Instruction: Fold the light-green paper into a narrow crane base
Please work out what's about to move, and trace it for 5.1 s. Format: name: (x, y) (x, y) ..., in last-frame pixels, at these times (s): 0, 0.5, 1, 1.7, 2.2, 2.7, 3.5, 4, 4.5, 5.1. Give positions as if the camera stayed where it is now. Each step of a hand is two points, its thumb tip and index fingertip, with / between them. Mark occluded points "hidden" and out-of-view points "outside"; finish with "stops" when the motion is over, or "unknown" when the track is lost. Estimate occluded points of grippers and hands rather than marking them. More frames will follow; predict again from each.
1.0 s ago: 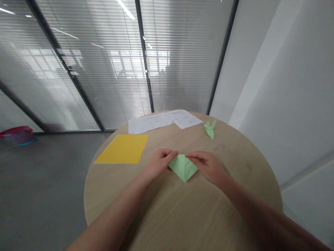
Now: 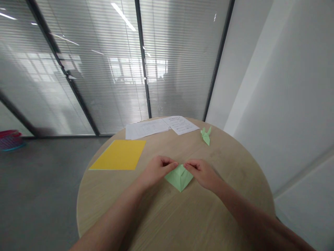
light-green folded paper sheet: (180, 177) (179, 177) (179, 176) (181, 173) (177, 172) (176, 169) (179, 169) (179, 167) (179, 166) (179, 164)
left hand: (178, 164)/(175, 174) (178, 162)/(166, 173) (174, 160)/(163, 170) (173, 160)/(174, 166) (172, 158)/(173, 164) (168, 157)/(166, 158) (175, 160)/(175, 164) (170, 165)/(176, 161) (172, 163)/(178, 161) (169, 169)/(177, 155)
right hand: (182, 166)/(190, 175) (183, 165)/(191, 174) (185, 164)/(190, 173) (187, 161)/(192, 170) (184, 161)/(180, 162) (184, 160)/(184, 160) (189, 161)/(183, 161) (188, 162)/(186, 161) (182, 168)/(180, 159) (184, 168)/(184, 160)

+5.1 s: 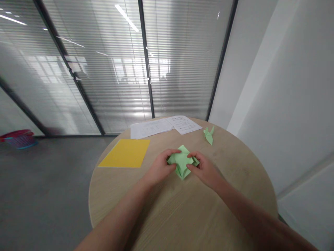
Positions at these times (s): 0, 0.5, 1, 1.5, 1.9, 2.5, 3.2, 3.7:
light-green folded paper sheet: (183, 162) (185, 158) (186, 158) (186, 157) (187, 157) (186, 155) (186, 157) (186, 158)
left hand: (173, 167)/(180, 153) (180, 167)/(181, 156) (180, 167)/(180, 154) (178, 166)/(181, 152) (181, 167)/(182, 155) (176, 159)/(178, 150) (185, 168)/(185, 164) (184, 168)/(184, 165)
right hand: (187, 166)/(188, 159) (192, 161)/(191, 152) (192, 160)/(191, 150) (193, 160)/(192, 148) (190, 160)/(192, 149) (192, 159)/(193, 143) (187, 164)/(185, 156) (189, 161)/(185, 155)

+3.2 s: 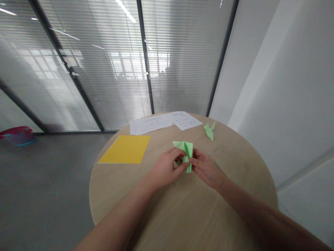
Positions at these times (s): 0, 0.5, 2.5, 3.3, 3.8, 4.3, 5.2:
light-green folded paper sheet: (187, 153) (187, 154) (186, 157) (191, 153) (186, 156) (181, 158) (180, 161)
left hand: (185, 164)/(186, 160) (184, 164)/(184, 160) (180, 155)/(179, 160) (186, 162)/(187, 163) (176, 152)/(176, 148) (169, 143)/(172, 145) (172, 146)/(173, 146)

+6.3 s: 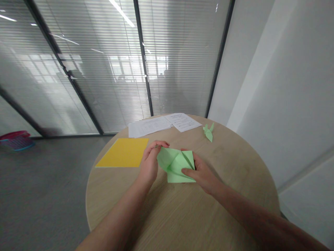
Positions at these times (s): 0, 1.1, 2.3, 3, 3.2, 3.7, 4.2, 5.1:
light-green folded paper sheet: (178, 165) (180, 166) (184, 160) (184, 168) (185, 170) (184, 172) (185, 172) (190, 180)
left hand: (160, 147)/(166, 150) (176, 150)/(173, 146) (181, 156)/(178, 145) (183, 160)/(183, 157) (184, 160)/(184, 159) (183, 162)/(184, 158) (184, 162)/(182, 152) (183, 196)/(193, 191)
right hand: (182, 171)/(180, 152) (183, 173)/(184, 154) (183, 167)/(186, 147) (188, 160)/(186, 153) (186, 162)/(185, 155) (183, 167)/(183, 159) (184, 169)/(183, 161) (188, 178)/(185, 174)

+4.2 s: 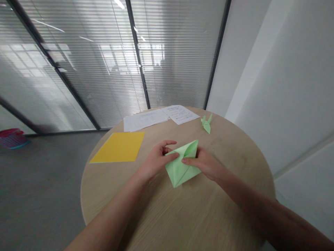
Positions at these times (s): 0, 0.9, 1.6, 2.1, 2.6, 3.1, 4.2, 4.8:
light-green folded paper sheet: (182, 165) (187, 173) (188, 174) (188, 173) stops
left hand: (180, 155)/(178, 145) (179, 188)/(190, 183) (183, 195)/(190, 185) (185, 199)/(189, 186) (184, 198)/(188, 188) (183, 197)/(188, 187) (182, 184)/(191, 183) (181, 179)/(185, 173)
right hand: (180, 162)/(179, 154) (184, 170)/(182, 166) (189, 170)/(189, 167) (187, 162)/(188, 160) (188, 154)/(182, 146) (185, 149)/(185, 148) (181, 150)/(183, 152) (190, 159)/(189, 150)

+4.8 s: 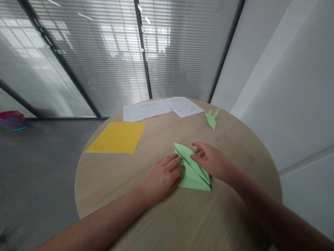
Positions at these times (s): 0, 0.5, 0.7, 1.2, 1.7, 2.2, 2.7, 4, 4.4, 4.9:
light-green folded paper sheet: (192, 170) (189, 169) (187, 168) (184, 169) (184, 170) (184, 169) (184, 171) (185, 172) stops
left hand: (181, 177)/(185, 171) (184, 180)/(185, 177) (183, 182)/(184, 180) (177, 151)/(177, 148) (172, 150)/(174, 150) (175, 150)/(177, 147) (171, 149)/(174, 147) (175, 148)/(177, 148) (166, 143)/(168, 142) (166, 149)/(172, 154)
right hand: (192, 156)/(191, 146) (195, 171)/(190, 159) (193, 166)/(187, 156) (190, 167)/(187, 154) (190, 167)/(187, 154) (191, 167)/(186, 154) (190, 167)/(184, 156) (193, 169)/(184, 158) stops

